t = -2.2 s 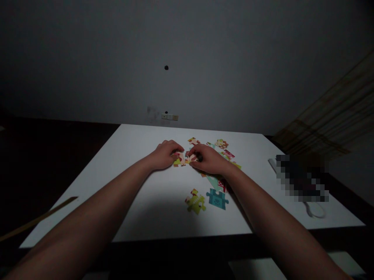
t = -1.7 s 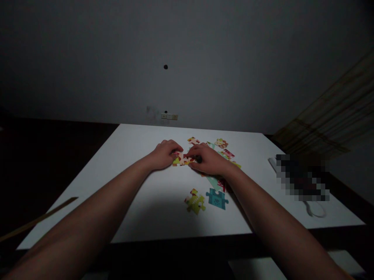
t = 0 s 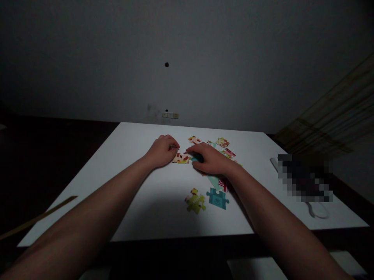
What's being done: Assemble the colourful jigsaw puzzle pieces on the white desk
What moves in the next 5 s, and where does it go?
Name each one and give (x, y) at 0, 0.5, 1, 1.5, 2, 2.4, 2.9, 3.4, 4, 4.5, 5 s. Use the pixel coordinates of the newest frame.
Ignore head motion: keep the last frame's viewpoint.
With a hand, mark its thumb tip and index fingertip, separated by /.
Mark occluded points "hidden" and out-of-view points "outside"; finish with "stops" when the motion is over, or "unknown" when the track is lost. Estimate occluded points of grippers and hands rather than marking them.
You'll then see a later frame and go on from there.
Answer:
pink jigsaw piece with red-brown spots: (183, 159) (184, 159) (182, 159) (181, 163) (182, 166) (181, 166) (181, 166) (181, 167) (183, 167) (182, 168) (183, 181)
lime-green and pink jigsaw section: (175, 159) (174, 158) (174, 158) (172, 161) (169, 165) (170, 165) (169, 164) (169, 164) (169, 164) (169, 166) (168, 175)
left hand: (175, 150)/(179, 150) (178, 153)/(181, 154) (173, 149)/(179, 149) (172, 149)/(178, 151) (173, 148)/(179, 150) (172, 149)/(178, 144) (165, 142)/(170, 142) (165, 144)/(169, 144) (166, 146)/(171, 145) (171, 147)/(175, 146) (176, 154)/(178, 160)
right hand: (195, 163)/(185, 153) (197, 156)/(195, 152) (186, 164)/(181, 157) (187, 166)/(180, 158) (188, 171)/(180, 162) (188, 171)/(180, 161) (189, 168)/(180, 161) (189, 169)/(178, 169) (189, 175)/(178, 165) (185, 174)/(181, 166) (184, 164)/(184, 173)

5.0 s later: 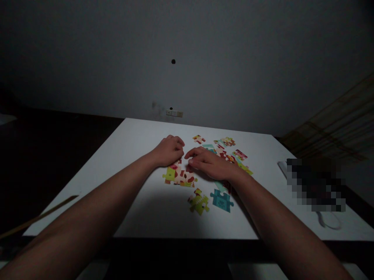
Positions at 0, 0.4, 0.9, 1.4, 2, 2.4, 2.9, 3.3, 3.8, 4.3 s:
pink jigsaw piece with red-brown spots: (186, 179) (186, 179) (186, 179) (186, 179) (186, 179) (187, 176) (188, 171) (189, 170) (190, 165) (190, 163)
left hand: (180, 152)/(182, 158) (180, 153)/(182, 160) (182, 151)/(183, 158) (180, 150)/(184, 154) (175, 145)/(179, 146) stops
right hand: (188, 163)/(188, 173) (188, 164)/(188, 172) (189, 164)/(187, 172) (194, 171)/(186, 171) (192, 172)/(186, 170) (189, 183)/(182, 171) (190, 178)/(182, 166) (192, 176)/(184, 166) (192, 165)/(182, 160) (194, 159)/(185, 157)

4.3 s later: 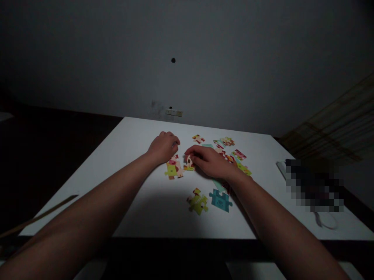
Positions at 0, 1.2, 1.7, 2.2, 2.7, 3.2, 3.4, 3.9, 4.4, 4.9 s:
pink jigsaw piece with red-brown spots: (189, 163) (187, 171) (185, 180) stops
left hand: (175, 145)/(179, 145) (175, 145)/(179, 145) (177, 139)/(178, 144) (166, 134)/(171, 137) (180, 192)/(182, 177) (177, 189)/(178, 179) (177, 189)/(177, 181) (175, 189)/(176, 181) (177, 192)/(180, 181) (179, 197)/(185, 186)
right hand: (193, 159)/(184, 156) (186, 176)/(181, 169) (206, 148)/(195, 143) (229, 167)/(218, 162) (259, 186)/(247, 179) (246, 182)/(237, 174) (225, 185)/(225, 173) (227, 186)/(227, 176) (233, 184)/(229, 176) (196, 141)/(199, 136)

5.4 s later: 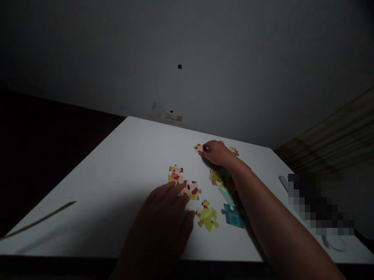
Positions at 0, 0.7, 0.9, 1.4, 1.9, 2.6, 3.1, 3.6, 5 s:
peach, yellow and red jigsaw piece: (199, 148) (195, 178) (193, 179) (191, 177) (192, 179) (194, 178) (194, 178) (193, 178) (195, 182)
left hand: (188, 210)/(197, 195) (184, 209)/(192, 198) (185, 209)/(193, 195) (184, 209)/(193, 194) (182, 210)/(190, 195) (183, 210)/(188, 207) (172, 203)/(183, 199) (164, 201)/(175, 184) (174, 202)/(186, 191)
right hand: (199, 151)/(202, 153) (196, 176)/(188, 167) (195, 177)/(188, 170) (194, 178)/(186, 173) (196, 179)/(186, 173) (193, 166)/(188, 175) (194, 167)/(187, 175) (195, 176)/(185, 173) (197, 194)/(181, 171)

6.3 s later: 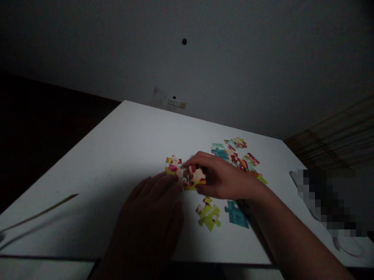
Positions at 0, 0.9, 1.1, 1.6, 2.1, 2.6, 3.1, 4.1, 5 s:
lime-green and pink jigsaw section: (174, 168) (169, 165) (168, 164) (168, 164) (168, 163) (168, 163) (167, 164) (171, 165) (171, 166)
peach, yellow and red jigsaw piece: (198, 177) (191, 167) (187, 168) (183, 172) (188, 173) (188, 173) (194, 164) hidden hidden
left hand: (172, 200)/(186, 185) (175, 197)/(181, 181) (176, 197)/(182, 178) (178, 198)/(183, 179) (177, 198)/(182, 179) (177, 199)/(184, 178) (178, 199)/(182, 179) (179, 201)/(184, 182) (179, 202)/(186, 182)
right hand: (203, 187)/(183, 168) (188, 172)/(183, 167) (184, 173)/(179, 169) (188, 177)/(177, 176) (186, 182)/(178, 167) (185, 182)/(178, 168) (190, 174)/(182, 160) (190, 187)/(183, 171) (187, 188)/(180, 176)

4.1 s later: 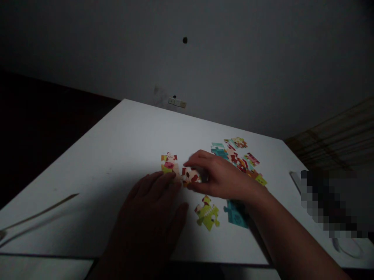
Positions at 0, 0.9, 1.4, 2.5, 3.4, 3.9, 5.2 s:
pink jigsaw piece with red-brown spots: (192, 177) (189, 177) (188, 177) (185, 177) (189, 180) stops
peach, yellow and red jigsaw piece: hidden hidden (212, 188) (202, 167) (204, 173) (206, 178) (189, 164)
left hand: (178, 201)/(183, 182) (178, 202)/(185, 182) (179, 201)/(185, 182) (170, 198)/(170, 164) (181, 205)/(187, 191) (179, 205)/(186, 189) (182, 207)/(189, 190)
right hand: (189, 186)/(182, 171) (185, 188)/(179, 175) (199, 174)/(193, 166) (207, 169)/(195, 159) (204, 171)/(198, 165) (202, 174)/(199, 170) (194, 163)/(194, 157)

